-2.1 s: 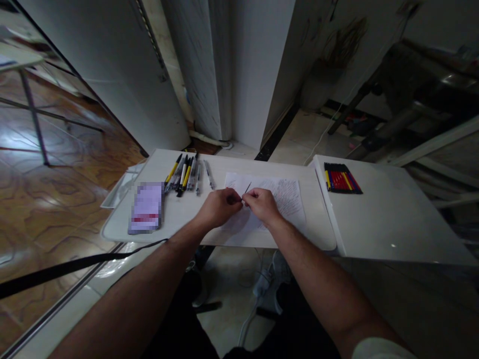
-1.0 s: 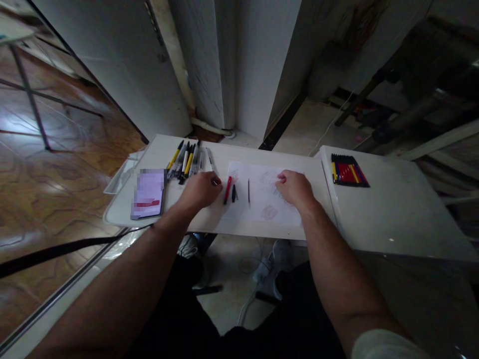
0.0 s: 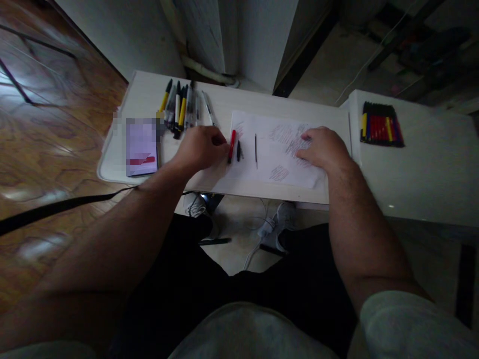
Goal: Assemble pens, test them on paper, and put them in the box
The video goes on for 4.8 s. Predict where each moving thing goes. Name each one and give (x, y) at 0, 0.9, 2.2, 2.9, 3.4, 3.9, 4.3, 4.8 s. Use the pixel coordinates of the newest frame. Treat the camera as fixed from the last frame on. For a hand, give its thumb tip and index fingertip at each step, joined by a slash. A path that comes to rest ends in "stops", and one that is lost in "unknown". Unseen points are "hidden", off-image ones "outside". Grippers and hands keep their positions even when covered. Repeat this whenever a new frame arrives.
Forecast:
red pen barrel: (231, 146) (231, 146) (231, 146) (231, 146) (231, 146) (230, 135) (229, 141) (224, 138)
thin ink refill: (256, 149) (256, 149) (256, 149) (256, 149) (256, 149) (254, 147) (259, 149) (270, 152)
right hand: (297, 153)/(301, 138) (296, 152)/(298, 139) (297, 153)/(300, 138) (296, 164)/(297, 151) (272, 155)/(260, 149) (273, 161)/(253, 148) (273, 161)/(256, 150) (269, 153)/(266, 152)

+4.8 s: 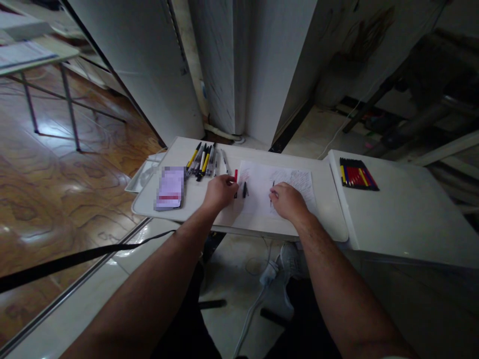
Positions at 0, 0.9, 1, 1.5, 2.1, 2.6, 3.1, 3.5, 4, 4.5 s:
red pen barrel: (236, 182) (235, 180) (237, 181) (240, 183) (250, 189) stops
thin ink refill: (272, 192) (274, 190) (273, 191) (275, 183) (269, 179) (263, 180) stops
left hand: (236, 186)/(236, 182) (235, 187)/(234, 187) (237, 187)/(235, 187) (242, 188)/(237, 188) (248, 195)/(245, 192) stops
right hand: (271, 194)/(269, 193) (279, 193)/(276, 188) (278, 193)/(276, 189) (276, 189)/(273, 187) (276, 174)/(280, 174) (268, 178)/(270, 176) (268, 177)/(271, 179) stops

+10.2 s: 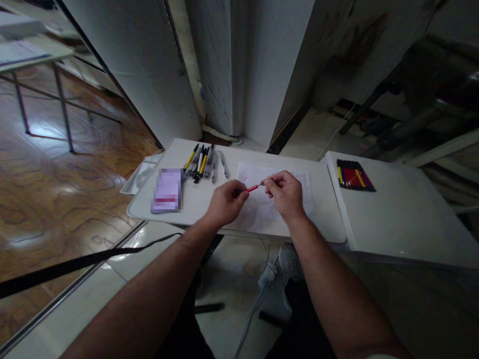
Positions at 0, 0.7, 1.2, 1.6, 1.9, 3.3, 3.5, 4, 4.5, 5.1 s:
red pen barrel: (250, 188) (248, 191) (239, 187) (230, 185) (233, 188) (243, 189) stops
thin ink refill: (260, 184) (257, 187) (247, 175) (234, 171) (238, 175) (252, 177) (258, 181) stops
left hand: (247, 193)/(246, 193) (246, 195)/(245, 195) (240, 194)/(238, 193) (234, 192)/(230, 192) (234, 194)/(232, 195) (245, 196)/(242, 195) stops
right hand: (265, 179)/(268, 181) (261, 183)/(264, 184) (257, 185)/(256, 182) (249, 196)/(247, 191) (252, 193)/(249, 189) (266, 182)/(261, 178) (273, 176)/(273, 176) (278, 175)/(282, 171) (275, 172)/(278, 172) (273, 175)/(273, 170)

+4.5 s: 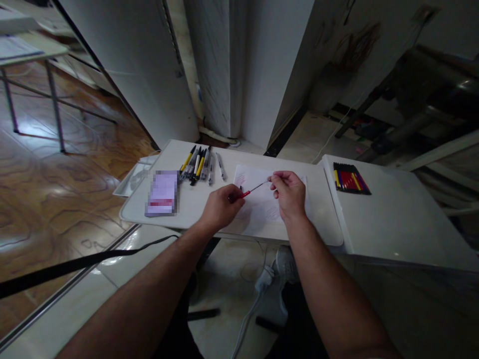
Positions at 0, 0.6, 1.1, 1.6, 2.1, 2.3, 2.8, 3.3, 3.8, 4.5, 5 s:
red pen barrel: (242, 194) (242, 194) (242, 194) (241, 194) (241, 194) (236, 191) (231, 184) (232, 183) (234, 187) (240, 194) (241, 195)
thin ink refill: (258, 186) (257, 186) (256, 187) (253, 188) (253, 186) (251, 180) (239, 170) (240, 170) (245, 175) (255, 186) (257, 186)
black pen grip section: (241, 188) (241, 188) (241, 188) (241, 188) (241, 188) (241, 188) (239, 195) (252, 189) (255, 188) (268, 183) (269, 179)
left hand: (242, 201)/(242, 199) (242, 200)/(241, 199) (242, 200)/(241, 199) (241, 199)/(240, 198) (242, 199)/(240, 197) (239, 196)/(237, 194) (232, 188)/(232, 188) (232, 189)/(232, 187) (236, 193)/(233, 191) (240, 199)/(239, 198) (240, 200)/(240, 198)
right hand: (273, 175)/(276, 175) (271, 178)/(271, 173) (266, 179)/(266, 180) (257, 183)/(259, 183) (260, 183)/(260, 180) (262, 184)/(261, 180) (252, 201)/(238, 194) (255, 195)/(252, 191) (257, 195)/(254, 191) (276, 178)/(278, 178) (278, 176)/(280, 175)

